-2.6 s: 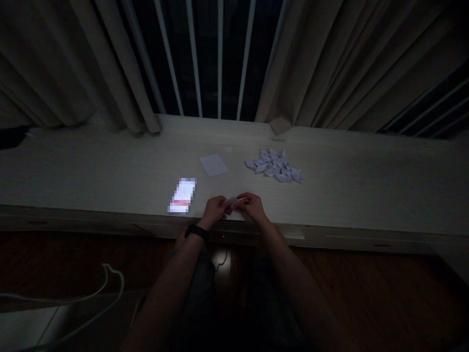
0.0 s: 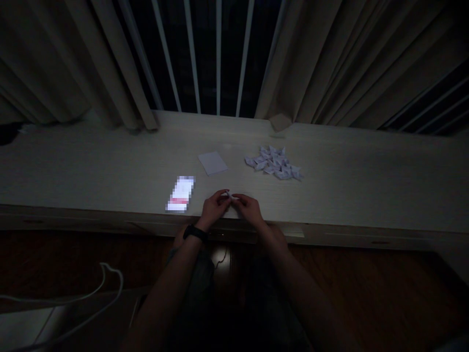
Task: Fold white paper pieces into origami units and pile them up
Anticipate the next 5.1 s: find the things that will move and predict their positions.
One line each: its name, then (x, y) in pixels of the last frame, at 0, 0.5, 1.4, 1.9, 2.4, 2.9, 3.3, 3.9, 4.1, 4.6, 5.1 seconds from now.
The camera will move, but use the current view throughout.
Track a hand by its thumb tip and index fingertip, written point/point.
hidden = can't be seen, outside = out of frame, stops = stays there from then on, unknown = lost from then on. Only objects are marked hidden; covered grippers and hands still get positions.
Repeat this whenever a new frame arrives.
folded white origami paper: (230, 196) (230, 198) (231, 199) (231, 202) (233, 200) (235, 200) (233, 200) (233, 202) (233, 204) (233, 201) (232, 205)
left hand: (230, 201)/(228, 191) (230, 200)/(229, 192) (228, 199)/(230, 194) (232, 201)/(230, 198) (233, 206)/(230, 200) (232, 204)/(230, 203) (231, 201)/(228, 200) (232, 202)/(229, 200) (232, 204)/(229, 203) (231, 199)/(229, 204) (231, 200)/(227, 206)

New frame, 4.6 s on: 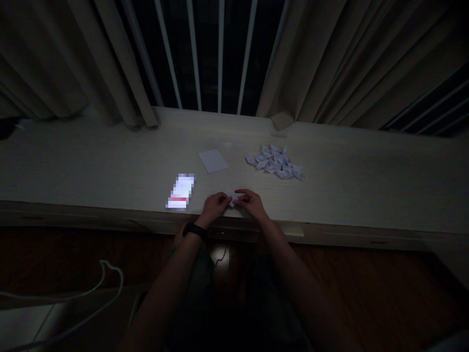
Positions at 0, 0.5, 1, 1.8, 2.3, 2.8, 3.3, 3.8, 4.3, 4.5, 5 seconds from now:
left hand: (232, 198)/(229, 203) (232, 199)/(228, 205) (233, 199)/(229, 204) (230, 200)/(229, 201) (231, 203)/(230, 199) (229, 199)/(229, 193) (228, 195)/(229, 199) (232, 200)/(231, 202) (231, 199)/(231, 198) (232, 199)/(232, 197) (232, 203)/(235, 199)

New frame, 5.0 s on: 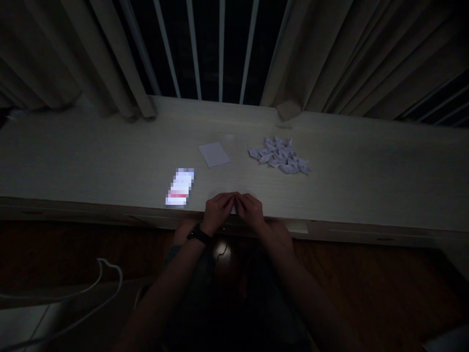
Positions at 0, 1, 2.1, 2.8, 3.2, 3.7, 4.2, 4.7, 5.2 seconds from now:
left hand: (233, 200)/(237, 195) (226, 194)/(229, 193) (227, 198)/(227, 197) (232, 205)/(233, 201) (231, 202)/(232, 202) (232, 199)/(232, 198) (234, 199)/(231, 190) (234, 204)/(232, 199) (234, 201)/(230, 199)
right hand: (238, 201)/(233, 197) (245, 197)/(238, 195) (233, 204)/(232, 199) (235, 205)/(233, 201) (235, 203)/(237, 202) (237, 200)/(240, 198) (238, 199)/(243, 193) stops

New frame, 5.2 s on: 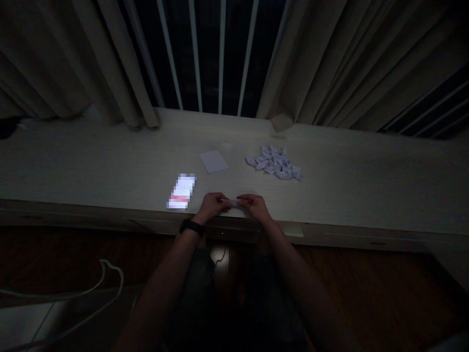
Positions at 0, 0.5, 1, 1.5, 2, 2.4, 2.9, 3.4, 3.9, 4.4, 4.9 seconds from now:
right hand: (239, 202)/(238, 198) (237, 205)/(239, 201) (236, 207)/(237, 202) (237, 207)/(238, 202) (235, 206)/(235, 205) (235, 205)/(236, 206) (236, 206)/(238, 206) (236, 207)/(238, 208) (236, 207)/(236, 205) stops

